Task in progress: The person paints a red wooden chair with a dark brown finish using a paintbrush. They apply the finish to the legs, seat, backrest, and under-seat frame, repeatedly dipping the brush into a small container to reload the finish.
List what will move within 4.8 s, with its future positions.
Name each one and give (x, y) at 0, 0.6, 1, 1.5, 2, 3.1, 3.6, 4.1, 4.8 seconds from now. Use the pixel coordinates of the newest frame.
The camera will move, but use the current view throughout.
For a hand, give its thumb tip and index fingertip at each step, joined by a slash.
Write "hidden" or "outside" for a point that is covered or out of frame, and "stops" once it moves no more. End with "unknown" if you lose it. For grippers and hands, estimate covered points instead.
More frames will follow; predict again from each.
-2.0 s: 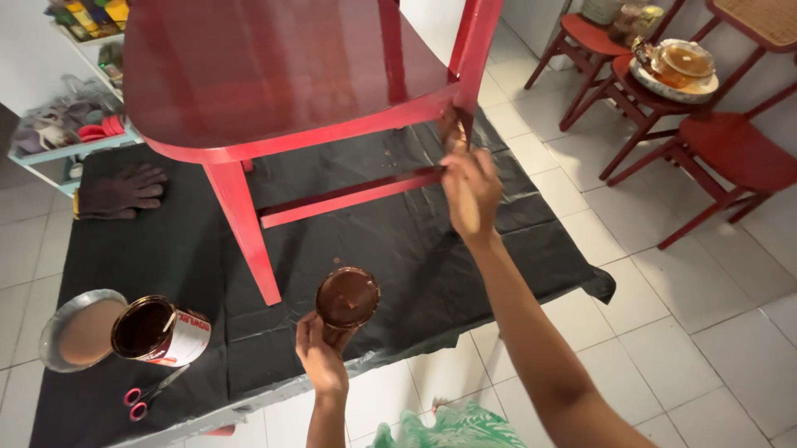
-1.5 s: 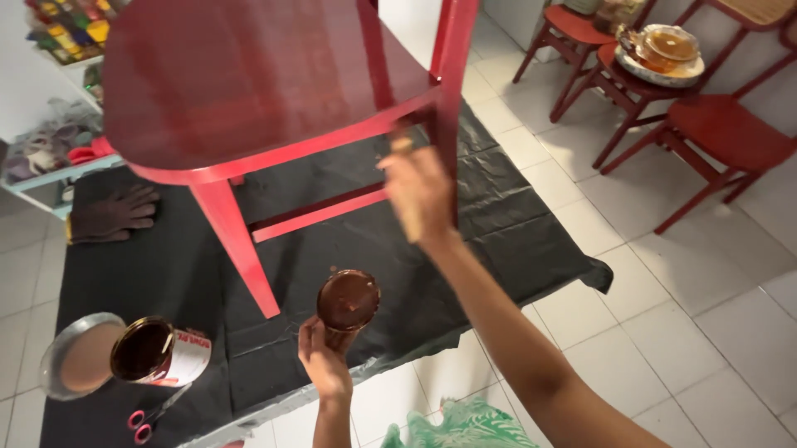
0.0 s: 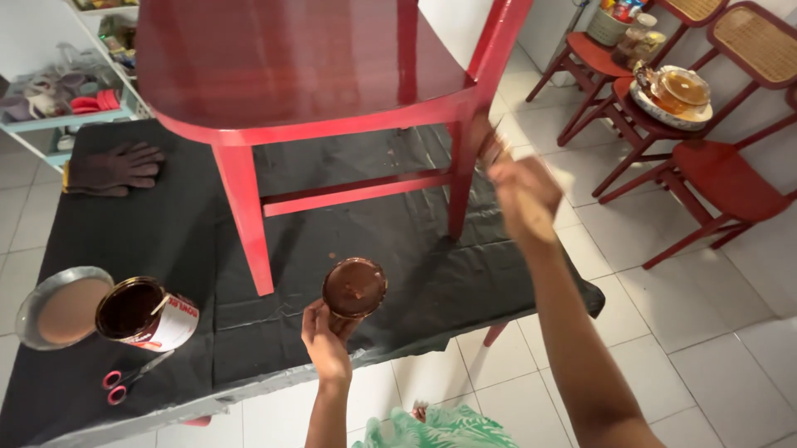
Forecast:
wooden-handled paintbrush: (508, 162) (445, 180) (458, 191) (433, 268) (449, 259) (456, 200) (445, 199) (464, 188) (467, 187)
small round container of brown finish: (354, 290) (353, 290) (356, 291) (376, 287) (387, 276) (377, 289) (372, 289) (369, 285) (369, 295)
left hand: (322, 307)/(330, 299) (322, 309)/(330, 300) (324, 308)/(332, 301) (348, 299)/(355, 293) (357, 289)/(364, 281) (347, 306)/(355, 298) (342, 305)/(348, 298) (341, 303)/(349, 297) (341, 317)/(347, 308)
right hand: (498, 174)/(492, 172) (435, 176)/(435, 171) (448, 193)/(448, 189) (421, 265)/(412, 266) (467, 250)/(456, 252) (443, 210)/(446, 194) (432, 200)/(439, 189) (458, 203)/(455, 192) (458, 194)/(457, 178)

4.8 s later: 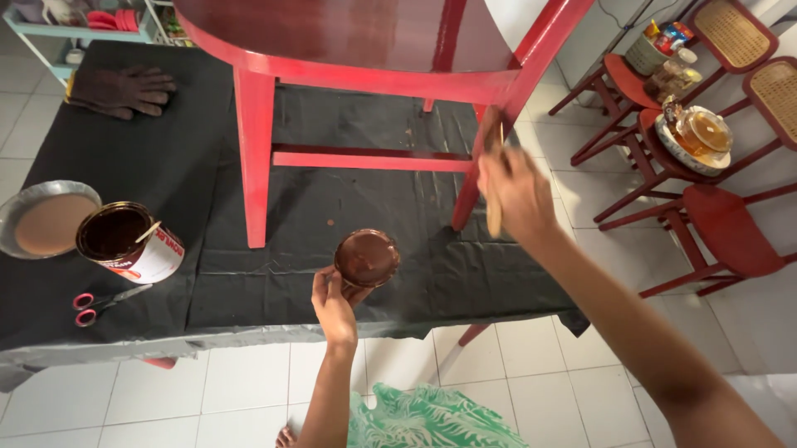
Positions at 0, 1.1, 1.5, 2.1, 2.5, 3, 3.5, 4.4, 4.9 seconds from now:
wooden-handled paintbrush: (494, 171) (475, 213) (499, 156) (477, 152) (485, 217) (461, 229) (450, 230) (418, 220) (419, 218)
right hand: (483, 176)/(486, 159) (463, 212)/(467, 205) (488, 159)/(489, 139) (470, 157)/(467, 143) (473, 226)/(473, 215) (453, 228)/(457, 212) (445, 227)/(452, 217) (417, 220)/(419, 217) (418, 213)/(420, 210)

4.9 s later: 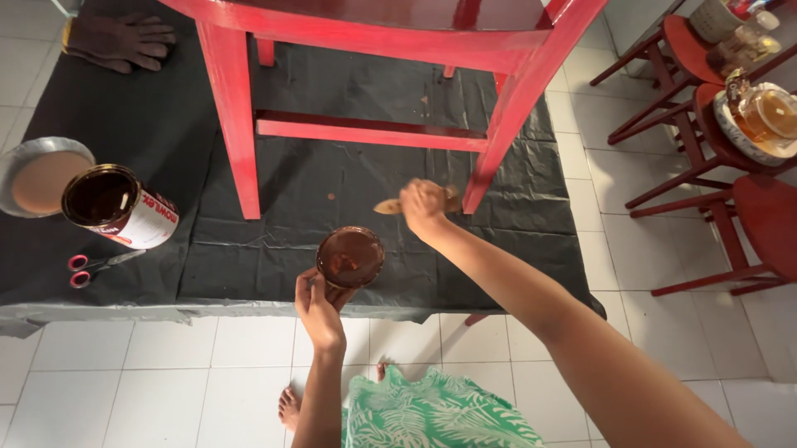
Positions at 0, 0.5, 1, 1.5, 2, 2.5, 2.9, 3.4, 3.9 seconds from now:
wooden-handled paintbrush: (418, 203) (428, 187) (447, 213) (561, 208) (506, 222) (440, 192) (460, 165) (281, 141) (439, 131)
small round container of brown finish: (350, 259) (353, 256) (355, 257) (361, 252) (359, 252) (327, 243) (291, 244) (279, 245) (270, 245)
left hand: (317, 276)/(323, 269) (319, 275)/(326, 268) (322, 275)/(329, 267) (326, 269)/(334, 261) (323, 263)/(332, 258) (289, 254)/(299, 247) (252, 256)/(263, 248) (238, 260)/(251, 252) (231, 260)/(244, 253)
right hand: (417, 197)/(420, 195) (424, 180)/(429, 173) (442, 209)/(443, 202) (567, 201)/(562, 196) (503, 210)/(500, 207) (431, 191)/(436, 165) (450, 152)/(450, 150) (268, 144)/(268, 132) (434, 119)/(444, 113)

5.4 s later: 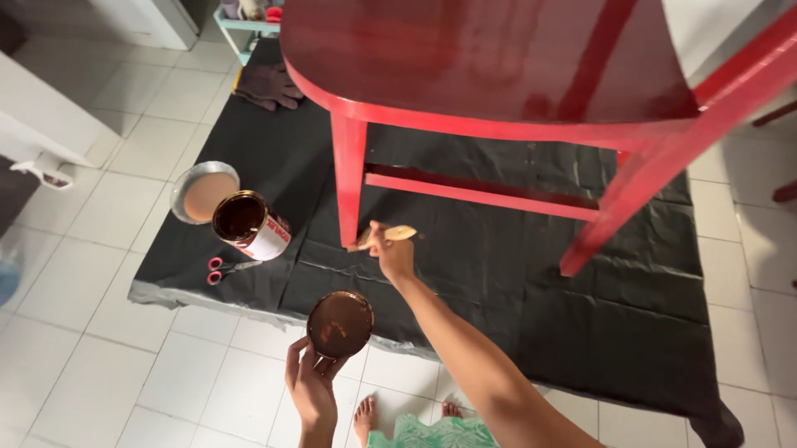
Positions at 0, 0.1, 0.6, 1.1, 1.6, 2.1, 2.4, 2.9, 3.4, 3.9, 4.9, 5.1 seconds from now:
wooden-handled paintbrush: (380, 236) (400, 228) (410, 234) (400, 270) (349, 253) (355, 290) (362, 224) (351, 317) (341, 350) (349, 343) (532, 361) (564, 358)
small round container of brown finish: (340, 326) (335, 325) (324, 321) (315, 322) (268, 329) (260, 334) (257, 333) (272, 317) (269, 310) (290, 290) (426, 317) (456, 321)
left hand: (306, 346)/(317, 339) (303, 347)/(312, 339) (292, 345)/(302, 336) (284, 346)/(293, 339) (233, 349)/(245, 341) (224, 350)/(237, 344) (221, 346)/(233, 340) (242, 332)/(250, 325) (248, 328)/(251, 322) (268, 306)/(274, 302) (400, 336)/(405, 330) (432, 343)/(438, 339)
right hand: (375, 228)/(372, 223) (390, 220)/(383, 215) (410, 228)/(403, 220) (396, 261)/(394, 260) (344, 245)/(346, 245) (348, 278)/(355, 276) (352, 229)/(362, 225) (352, 313)/(355, 310) (352, 346)/(345, 342) (360, 345)/(351, 337) (550, 365)/(531, 354) (584, 364)/(563, 351)

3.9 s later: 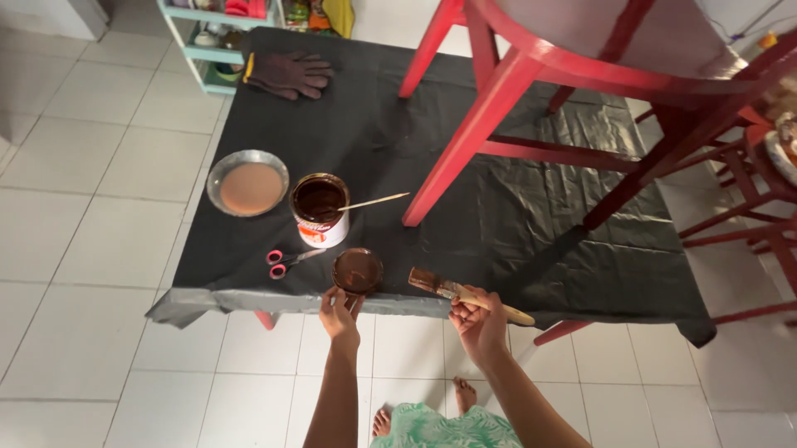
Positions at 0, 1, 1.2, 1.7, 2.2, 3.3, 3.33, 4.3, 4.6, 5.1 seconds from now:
wooden-handled paintbrush: (468, 296) (620, 276) (636, 271) (636, 253) (582, 252) (548, 137) (543, 132) (466, 34) hidden hidden
small round container of brown finish: (357, 271) (512, 264) (534, 264) (545, 266) (535, 261) (488, 159) (485, 155) (453, 130) stops
left hand: (340, 291)/(342, 287) (496, 285)/(496, 280) (521, 287)/(522, 283) (532, 287)/(534, 282) (520, 277)/(522, 271) (471, 173)/(473, 170) (469, 170)/(471, 168) (445, 154)/(442, 150) stops
right hand: (481, 295)/(468, 291) (635, 276)/(618, 271) (653, 271)/(633, 266) (639, 252)/(632, 247) (582, 249)/(576, 247) (548, 151)/(549, 142) (543, 141)/(542, 135) (466, 43)/(457, 48) (462, 48)/(453, 48) (468, 51)/(468, 42)

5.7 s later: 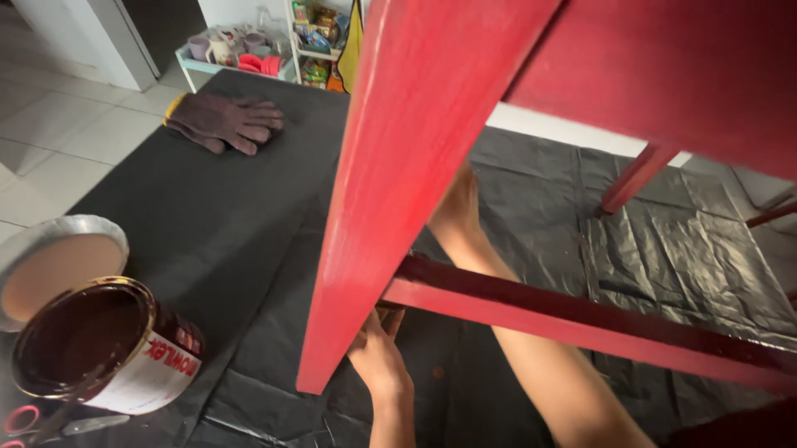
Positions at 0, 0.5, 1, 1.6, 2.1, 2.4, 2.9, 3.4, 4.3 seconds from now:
wooden-handled paintbrush: hidden hidden hidden (460, 123) (467, 120) (606, 167) (609, 179) (730, 205) (730, 155)
small round container of brown finish: (394, 299) (407, 282) (400, 273) (399, 273) (397, 272) (398, 274) (411, 275) (451, 287) (496, 308)
left hand: (364, 302)/(368, 292) (367, 309)/(374, 298) (369, 308)/(361, 297) (372, 311)/(363, 295) (366, 307)/(370, 300) (365, 309)/(372, 301) (377, 308)/(385, 299) (416, 306)/(424, 301) (454, 333)/(460, 320)
right hand: (415, 172)/(419, 159) (403, 194)/(402, 172) (410, 191)/(408, 193) (459, 139)/(455, 128) (477, 133)/(461, 145) (611, 167)/(588, 168) (597, 187)/(590, 181) (695, 230)/(745, 205) (731, 181)/(769, 141)

